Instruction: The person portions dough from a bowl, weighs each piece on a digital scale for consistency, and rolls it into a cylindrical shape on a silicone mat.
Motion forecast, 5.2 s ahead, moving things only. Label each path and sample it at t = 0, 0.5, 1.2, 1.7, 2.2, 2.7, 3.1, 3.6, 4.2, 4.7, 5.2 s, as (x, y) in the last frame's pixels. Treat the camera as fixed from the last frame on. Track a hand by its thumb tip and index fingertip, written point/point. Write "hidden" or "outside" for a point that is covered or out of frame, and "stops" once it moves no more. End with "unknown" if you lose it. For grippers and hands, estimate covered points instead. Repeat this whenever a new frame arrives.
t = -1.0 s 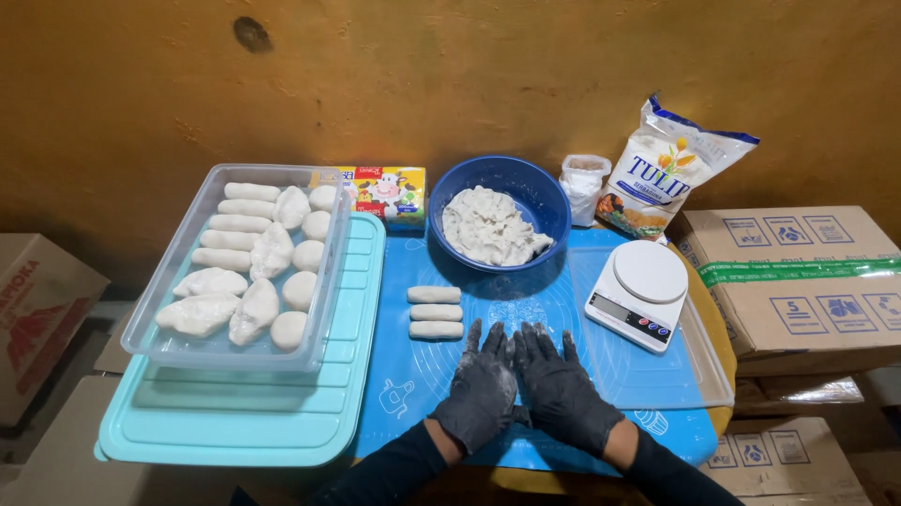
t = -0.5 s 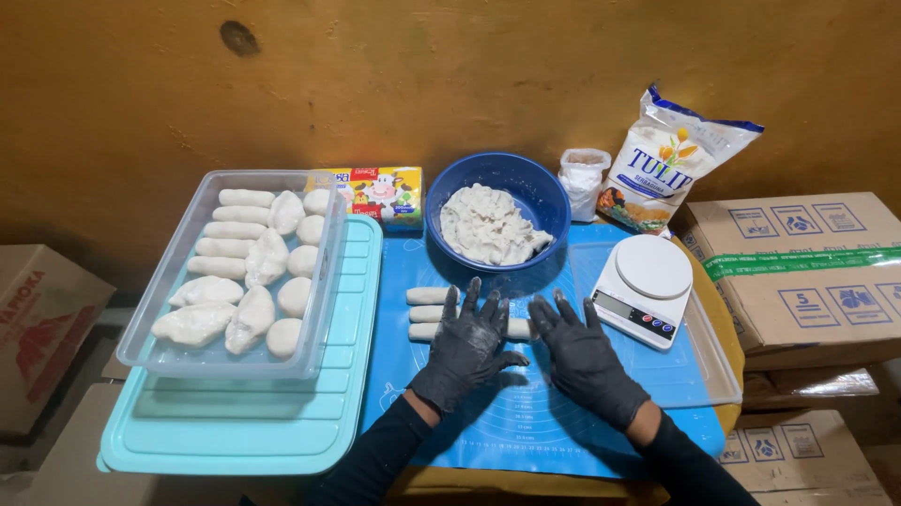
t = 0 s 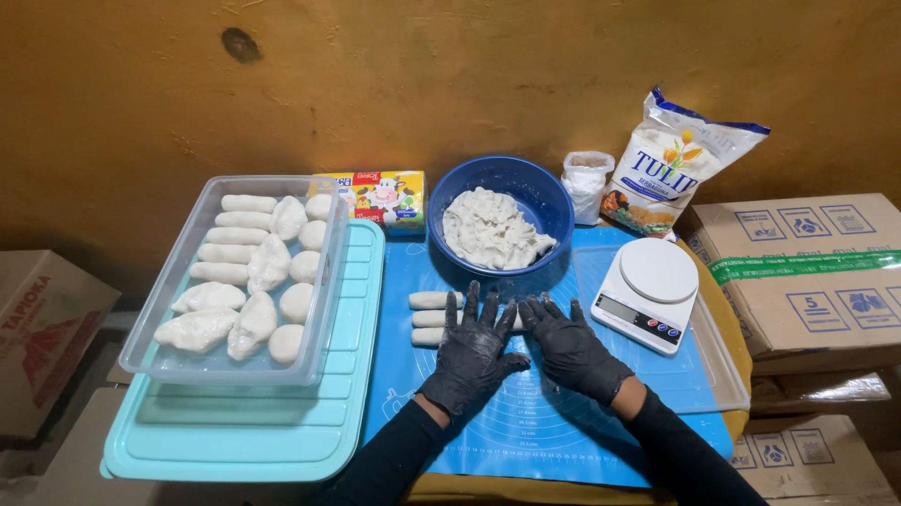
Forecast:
left hand: (536, 362)/(513, 303) (541, 362)/(535, 309) (522, 332)/(513, 286) (526, 337)/(520, 308) (531, 342)/(528, 306) (525, 337)/(521, 298) (527, 338)/(522, 300) (521, 333)/(520, 304) (522, 340)/(495, 309) (519, 336)/(508, 288) (526, 339)/(519, 298)
right hand: (537, 351)/(521, 308) (555, 335)/(529, 292) (542, 323)/(534, 282) (522, 331)/(525, 310) (529, 326)/(531, 320) (521, 332)/(524, 306) (520, 337)/(521, 300) (524, 335)/(528, 311) (512, 334)/(513, 306) (524, 333)/(525, 295) (524, 337)/(525, 300)

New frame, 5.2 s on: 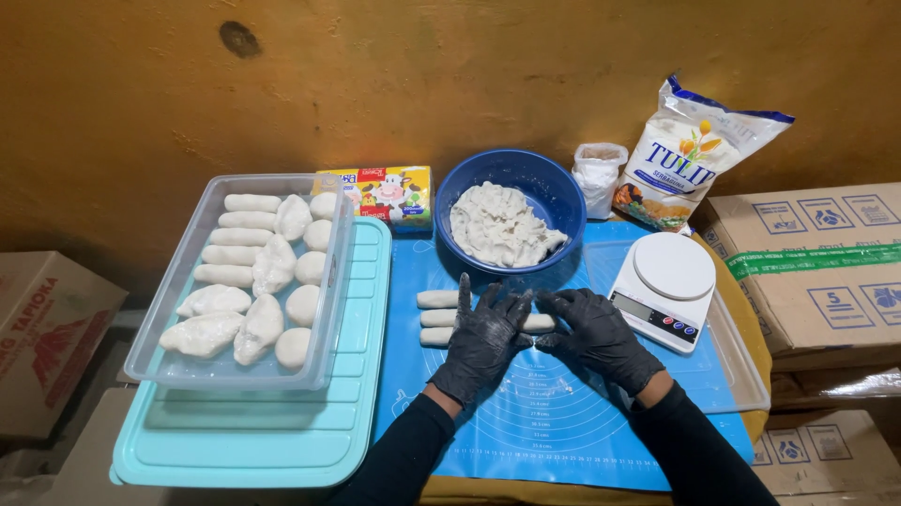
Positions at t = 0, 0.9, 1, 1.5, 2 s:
right hand: (536, 340)/(537, 302) (549, 351)/(533, 305) (544, 343)/(533, 299) (539, 341)/(530, 301) (576, 330)/(546, 301)

